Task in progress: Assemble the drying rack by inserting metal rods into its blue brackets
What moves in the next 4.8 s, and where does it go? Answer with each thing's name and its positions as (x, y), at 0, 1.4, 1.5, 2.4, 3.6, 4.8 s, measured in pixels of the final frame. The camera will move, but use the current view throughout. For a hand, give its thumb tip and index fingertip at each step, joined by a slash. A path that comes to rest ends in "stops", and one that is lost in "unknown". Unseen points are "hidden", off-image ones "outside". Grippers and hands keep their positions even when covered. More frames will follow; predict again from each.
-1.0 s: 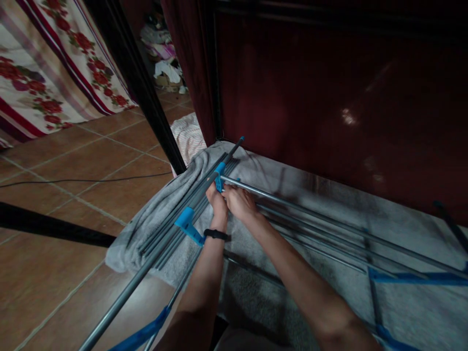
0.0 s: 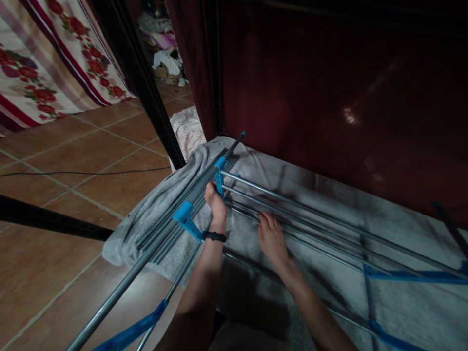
metal drying rack with blue brackets: (282, 241) (280, 240) (280, 240) (277, 241) (277, 244) (269, 241)
right hand: (260, 227)/(255, 217) (262, 218)/(260, 217) (262, 217)/(260, 218) (262, 218)/(262, 211) (330, 265)/(327, 255) (363, 276)/(361, 272)

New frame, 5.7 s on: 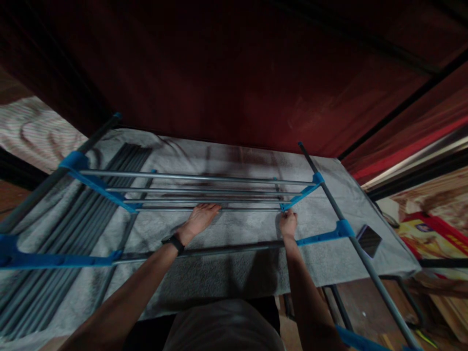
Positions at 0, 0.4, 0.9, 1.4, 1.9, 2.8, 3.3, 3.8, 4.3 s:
metal drying rack with blue brackets: (211, 224) (210, 225) (211, 224) (211, 223) (211, 224) (211, 224) (216, 229) (219, 230) (215, 227)
left hand: (217, 212)/(221, 211) (217, 213)/(221, 211) (216, 211)/(220, 207) (217, 211)/(221, 208) (217, 211)/(221, 208) (218, 211)/(222, 208) (218, 212)/(220, 212) (219, 213)/(220, 214) (204, 216)/(208, 211)

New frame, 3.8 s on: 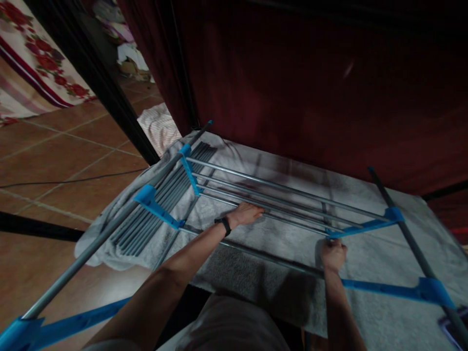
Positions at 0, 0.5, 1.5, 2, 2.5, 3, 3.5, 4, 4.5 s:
metal drying rack with blue brackets: (254, 232) (253, 228) (262, 220) (265, 214) (265, 209) (265, 204) (264, 206) (263, 207) (264, 212)
left hand: (261, 216)/(260, 217) (248, 215)/(252, 211) (202, 188)/(203, 185) (212, 183)/(210, 178) (213, 177)/(212, 172) (215, 173)/(214, 170) (215, 176)/(214, 173) (231, 209)/(234, 201) (212, 220)/(219, 213)
right hand: (328, 242)/(327, 240) (328, 243)/(326, 240) (329, 230)/(328, 229) (328, 224)/(329, 224) (327, 216)/(327, 216) (325, 212)/(327, 211) unknown

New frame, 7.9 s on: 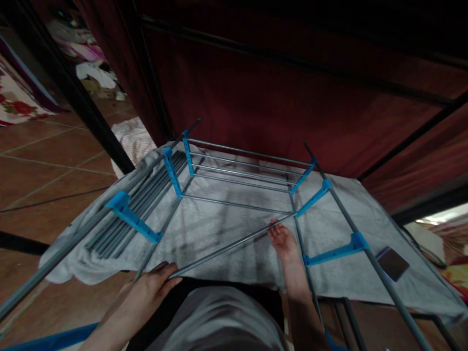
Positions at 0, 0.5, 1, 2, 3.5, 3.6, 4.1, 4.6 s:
gray metal rod: (234, 246) (239, 232) (246, 228) (238, 221) (237, 221) (237, 221) (239, 223) (247, 225)
left hand: (175, 276)/(178, 277) (193, 238)/(202, 239) (216, 227)/(221, 228) (227, 232)/(227, 231) (198, 215)/(197, 218) (194, 214)/(198, 217) (196, 215)/(199, 217) (189, 209)/(191, 211)
right hand: (277, 227)/(278, 225) (282, 229)/(282, 229) (278, 232)/(277, 232) (282, 225)/(285, 229) (303, 227)/(302, 231) (303, 228)/(302, 231) (292, 229)/(297, 236) (286, 248)/(284, 242)

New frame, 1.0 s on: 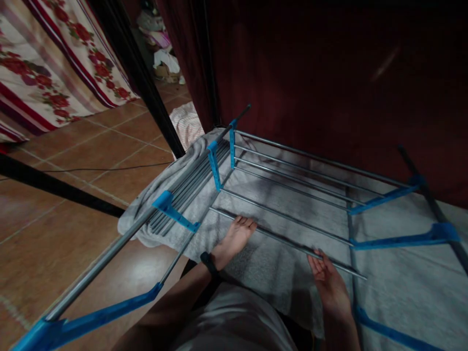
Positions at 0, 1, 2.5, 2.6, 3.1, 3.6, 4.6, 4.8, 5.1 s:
gray metal rod: (282, 239) (273, 227) (273, 229) (273, 229) (275, 231) (284, 237) (280, 233) (277, 231) (273, 230)
left hand: (250, 229)/(254, 231) (261, 240)/(260, 237) (233, 211)/(233, 215) (230, 209)/(233, 213) (232, 211)/(234, 213) (226, 204)/(227, 206) (238, 213)/(234, 213) (239, 214)/(233, 216) (242, 217)/(237, 215)
right hand: (323, 257)/(320, 255) (331, 252)/(333, 257) (363, 265)/(359, 268) (363, 265)/(359, 268) (344, 262)/(350, 272) (328, 278)/(326, 270) unknown

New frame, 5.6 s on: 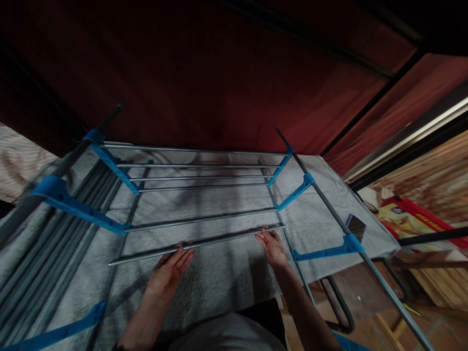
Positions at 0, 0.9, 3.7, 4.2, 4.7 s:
gray metal rod: (208, 243) (209, 242) (211, 241) (193, 201) (231, 121)
left hand: (184, 250)/(180, 246) (181, 249)/(178, 252) (162, 236)/(166, 235) (202, 216)/(202, 208) (209, 224)/(212, 210)

